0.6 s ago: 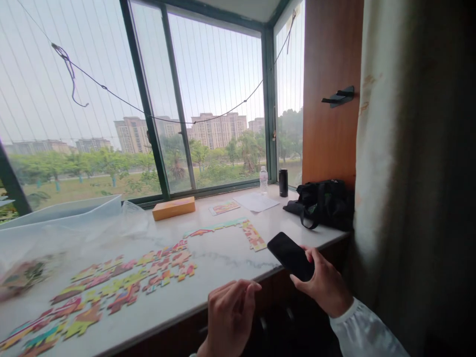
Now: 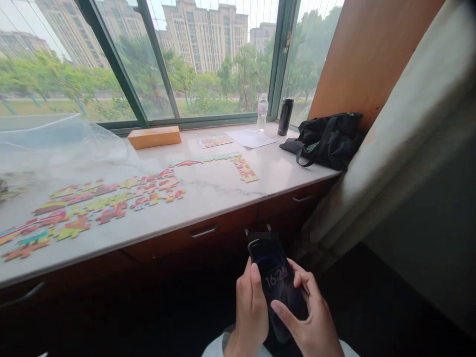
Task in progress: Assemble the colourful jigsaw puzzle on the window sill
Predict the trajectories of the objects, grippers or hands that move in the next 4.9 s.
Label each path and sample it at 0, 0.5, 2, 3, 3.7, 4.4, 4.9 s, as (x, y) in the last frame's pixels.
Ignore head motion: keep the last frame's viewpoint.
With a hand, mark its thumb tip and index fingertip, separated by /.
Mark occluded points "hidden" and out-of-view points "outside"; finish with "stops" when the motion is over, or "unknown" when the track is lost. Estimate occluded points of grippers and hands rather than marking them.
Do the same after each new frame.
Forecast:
black smartphone: (277, 288) (277, 298) (279, 297) (280, 298) (282, 302) stops
left hand: (257, 265)/(269, 261) (254, 264)/(271, 266) (255, 265)/(272, 271) (258, 266)/(275, 269) (264, 268)/(279, 275) stops
right hand: (277, 302)/(291, 287) (286, 313)/(286, 272) (295, 310)/(287, 272) (308, 285)/(300, 253) (304, 281)/(294, 253) (304, 284)/(289, 255) (301, 285)/(285, 259)

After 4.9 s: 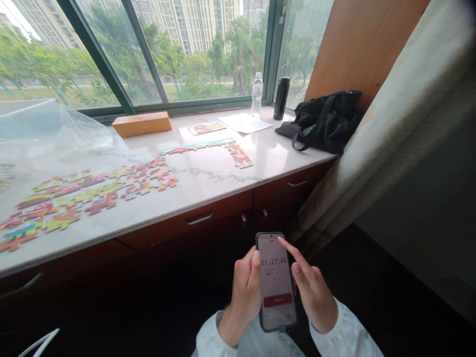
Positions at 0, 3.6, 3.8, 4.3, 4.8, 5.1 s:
black smartphone: (275, 281) (277, 153) (276, 152) (282, 154) stops
left hand: (260, 252)/(274, 259) (116, 240)/(142, 236) (72, 222)/(97, 219) (13, 197)/(36, 192) (48, 188)/(55, 180) (64, 192)/(64, 178)
right hand: (293, 263)/(279, 241) (278, 159)/(280, 149) (272, 157)/(275, 147) (203, 167)/(203, 164) (99, 171)/(100, 173) (79, 180)/(79, 176)

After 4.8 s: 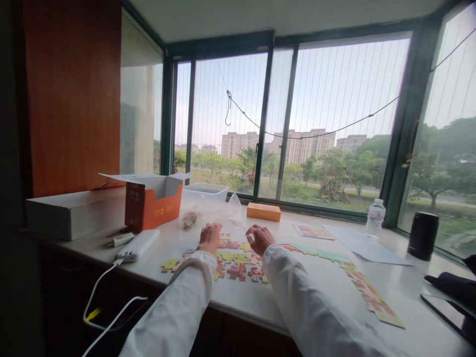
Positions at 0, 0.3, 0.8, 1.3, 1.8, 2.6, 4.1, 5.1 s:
yellow-green and brown jigsaw edge piece: hidden hidden (227, 233) (232, 229) (237, 227) (346, 265) (378, 301) (370, 302)
left hand: (220, 233)/(222, 229) (220, 238)/(223, 229) (224, 239)/(229, 228) (231, 234)/(234, 224) (236, 233)/(239, 223) (346, 273)/(345, 260) (378, 310)/(371, 303) (374, 309)/(366, 303)
right hand: (249, 236)/(246, 237) (230, 234)/(230, 230) (229, 232)/(229, 228) (250, 223)/(250, 223) (343, 240)/(340, 241) (357, 265)/(358, 265) (380, 300)/(372, 288) (367, 291)/(370, 282)

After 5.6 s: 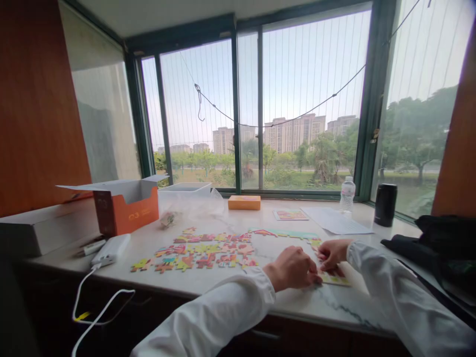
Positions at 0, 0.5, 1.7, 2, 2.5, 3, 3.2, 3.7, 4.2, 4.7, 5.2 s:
yellow-green and brown jigsaw edge piece: hidden hidden hidden (195, 231) (201, 226) (189, 221) (188, 214) (294, 235) (304, 267) (303, 272) (304, 273)
left hand: (323, 283)/(317, 278) (306, 275)/(314, 273) (186, 237)/(192, 230) (186, 235)/(192, 228) (189, 232)/(198, 223) (182, 226)/(191, 218) (184, 217)/(191, 211) (293, 242)/(300, 231) (300, 270)/(306, 262) (299, 274)/(304, 268) (299, 274)/(307, 272)
right hand: (322, 274)/(327, 258) (322, 275)/(328, 265) (195, 234)/(199, 230) (195, 229)/(197, 229) (199, 221)/(203, 223) (264, 220)/(264, 221) (303, 225)/(305, 227) (312, 228)/(320, 233) (311, 264)/(319, 253) (310, 268)/(314, 253) (308, 265)/(313, 256)

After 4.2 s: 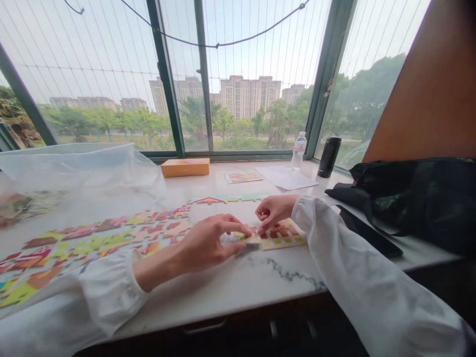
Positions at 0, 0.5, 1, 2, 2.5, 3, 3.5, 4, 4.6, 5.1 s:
yellow-green and brown jigsaw edge piece: (252, 239) (251, 245) (253, 246) (252, 250) (253, 255) (243, 251) stops
yellow-green and brown jigsaw edge piece: hidden hidden hidden hidden hidden hidden hidden hidden (39, 234) (8, 221)
left hand: (247, 248)/(254, 235) (245, 255)/(252, 244) (245, 253)/(256, 248) (247, 259)/(251, 257) (249, 262)/(248, 262) (254, 270)/(246, 261) (103, 230)/(123, 216) (35, 255)/(53, 238) (23, 250)/(35, 225) outside/(14, 211)
right hand: (260, 235)/(270, 218) (259, 241)/(264, 220) (258, 237)/(264, 223) (255, 237)/(265, 220) (257, 244)/(263, 225) (257, 243)/(264, 229) (191, 222)/(200, 216) (67, 241)/(77, 235) (53, 232)/(54, 224) (88, 212)/(95, 207)

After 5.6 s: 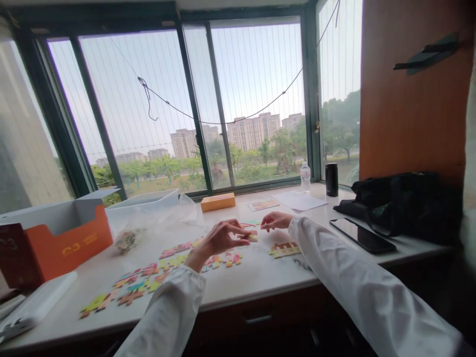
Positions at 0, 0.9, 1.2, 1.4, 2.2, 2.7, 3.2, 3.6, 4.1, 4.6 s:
yellow-green and brown jigsaw edge piece: (251, 237) (266, 255) stops
left hand: (249, 244)/(251, 233) (266, 260)/(268, 251) (266, 259)/(268, 252) (266, 259)/(269, 251) (264, 254)/(263, 253) stops
right hand: (260, 228)/(262, 229) (266, 234)/(271, 235) (270, 243)/(272, 239) (271, 248)/(272, 241) (273, 252)/(272, 239) (272, 253)/(271, 240) (273, 256)/(272, 243) (272, 254)/(271, 242) (272, 255)/(271, 243) (268, 251)/(271, 240)

